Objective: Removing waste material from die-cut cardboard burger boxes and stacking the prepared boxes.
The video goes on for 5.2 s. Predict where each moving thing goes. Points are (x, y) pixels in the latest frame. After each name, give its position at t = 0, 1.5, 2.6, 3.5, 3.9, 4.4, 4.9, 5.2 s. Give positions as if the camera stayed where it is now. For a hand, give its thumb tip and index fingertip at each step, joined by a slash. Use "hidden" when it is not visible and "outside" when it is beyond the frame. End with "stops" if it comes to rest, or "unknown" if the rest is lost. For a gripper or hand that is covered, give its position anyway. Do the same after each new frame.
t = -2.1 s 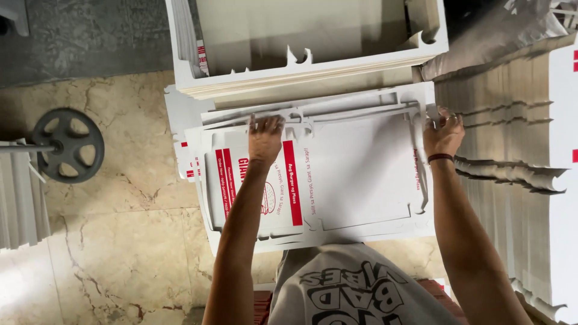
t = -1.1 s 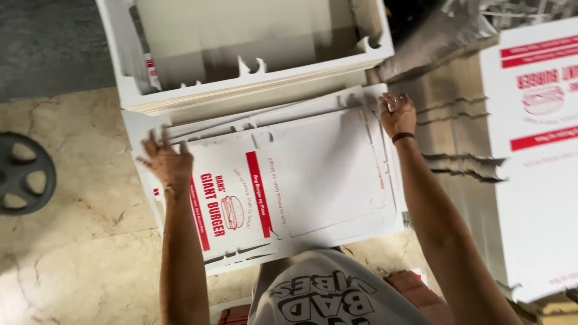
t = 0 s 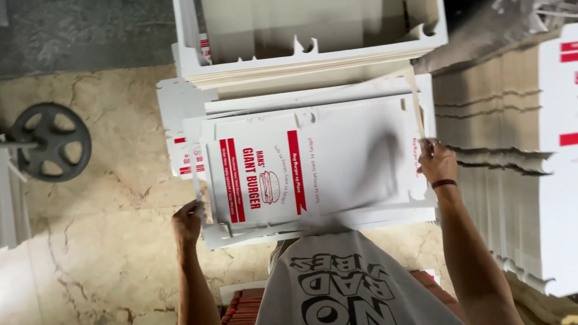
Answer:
white cardboard waste frame: (312, 167) (323, 171) (340, 170) (322, 178) (318, 172) (319, 169) (320, 165) (314, 166)
left hand: (199, 203)/(199, 200) (212, 210)/(202, 201) (200, 199)/(191, 189) (212, 217)/(203, 208) (218, 215)/(208, 204) (218, 211)/(208, 203) (240, 220)/(215, 201) (401, 214)/(404, 186)
right hand: (426, 144)/(419, 146) (439, 160)/(442, 154) (492, 121)/(495, 113) (444, 161)/(447, 155) (432, 169)/(434, 167) (433, 170)/(431, 168) (446, 219)/(431, 221) (431, 210)/(422, 205)

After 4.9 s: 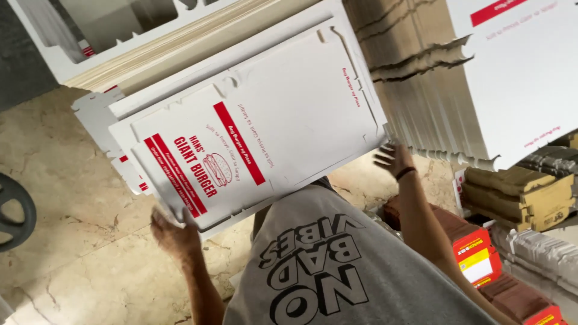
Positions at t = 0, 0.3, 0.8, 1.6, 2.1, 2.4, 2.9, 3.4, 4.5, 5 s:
white cardboard waste frame: (257, 126) (252, 130) (260, 123) (258, 122) (259, 115) (259, 123) (268, 121) (274, 133) (269, 126) (257, 128)
left hand: (195, 210)/(161, 201) (349, 145)/(345, 117) (358, 136)/(357, 101) (357, 130)/(358, 102) (349, 133)/(362, 102) (340, 133)/(360, 103) (294, 153)/(304, 123) (277, 176)/(289, 141) (146, 135)/(131, 122) (141, 139)/(108, 129)
right hand: (393, 135)/(382, 142) (379, 132)/(371, 130) (376, 131)/(375, 145) (370, 138)/(367, 151) (370, 130)/(368, 150) (373, 133)/(369, 147) (359, 157)/(348, 167) (294, 175)/(300, 199) (379, 127)/(395, 121) (380, 126)/(380, 120)

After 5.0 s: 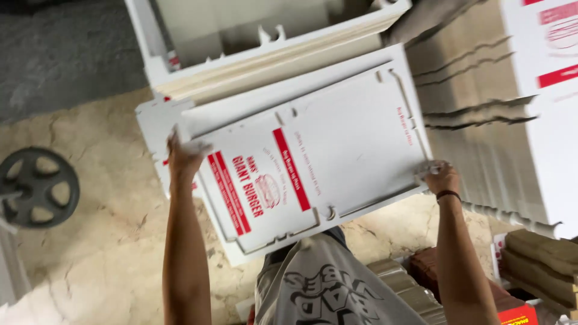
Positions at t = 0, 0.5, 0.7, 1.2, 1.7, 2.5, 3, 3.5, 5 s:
white cardboard waste frame: (307, 155) (311, 165) (311, 164) (318, 166) (319, 163) (347, 173) (333, 107) outside outside
left hand: (207, 147)/(180, 134) (226, 227)/(224, 231) (228, 228)/(227, 230) (224, 233)/(223, 236) (222, 231)/(216, 232) (213, 239)/(207, 233) (148, 190)/(139, 183) outside (187, 82)/(191, 72)
right hand: (428, 173)/(428, 167) (423, 154)/(431, 152) (423, 154)/(431, 152) (424, 154)/(435, 158) (412, 125)/(418, 125) (463, 124)/(469, 130) (482, 49)/(492, 61) outside (370, 22)/(371, 10)

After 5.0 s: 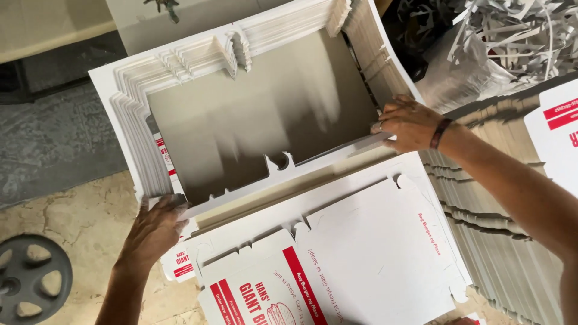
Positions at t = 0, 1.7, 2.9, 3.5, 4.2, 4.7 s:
bundle of die-cut burger box blanks: (330, 266) (330, 266) (330, 266) (328, 290) (340, 313) outside
left hand: (186, 222)/(190, 205) (305, 54)/(310, 16) unknown
right hand: (383, 144)/(382, 130) (374, 167)/(375, 140) (419, 185)/(436, 155) (442, 264)/(452, 244) outside outside

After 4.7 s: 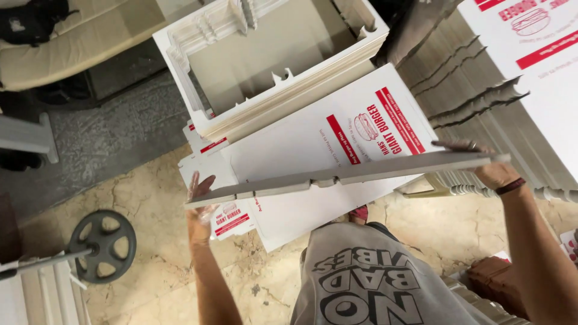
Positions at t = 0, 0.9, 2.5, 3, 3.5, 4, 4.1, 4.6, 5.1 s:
bundle of die-cut burger box blanks: (343, 176) outside (539, 75) stops
left hand: (216, 197)/(194, 173) outside (338, 173)/(323, 159) (275, 150)/(254, 151) (382, 114)/(374, 101) (285, 202)/(266, 196) (331, 178)/(314, 169) (352, 130)/(351, 113) (300, 189)/(280, 187)
right hand: (483, 165)/(444, 143) outside (430, 142)/(430, 128) (426, 135)/(431, 133) (407, 150)/(411, 134) (353, 113)/(348, 104) (397, 66)/(398, 52) (397, 156)/(389, 137) (373, 119)/(368, 108)

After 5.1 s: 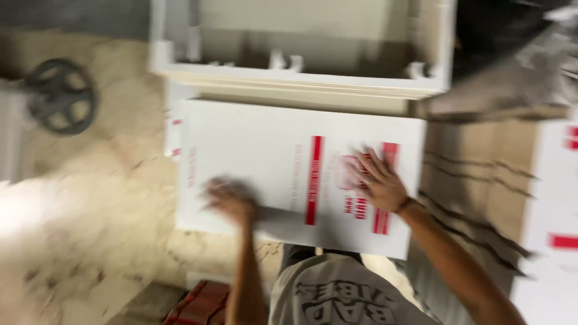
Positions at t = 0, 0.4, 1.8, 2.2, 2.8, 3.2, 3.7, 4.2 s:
bundle of untrimmed printed cardboard sheets: (298, 177) (299, 176) (294, 169) (286, 176) (294, 172) (310, 170) (290, 175) (279, 177)
left hand: (249, 191)/(227, 178) (182, 178)/(184, 176) (191, 183)/(188, 181) (180, 191)/(162, 179) (178, 214)/(167, 197) (202, 257)/(218, 255) (214, 226)/(232, 226) (221, 219)/(230, 214)
right hand: (365, 174)/(368, 160) (399, 206)/(410, 203) unknown

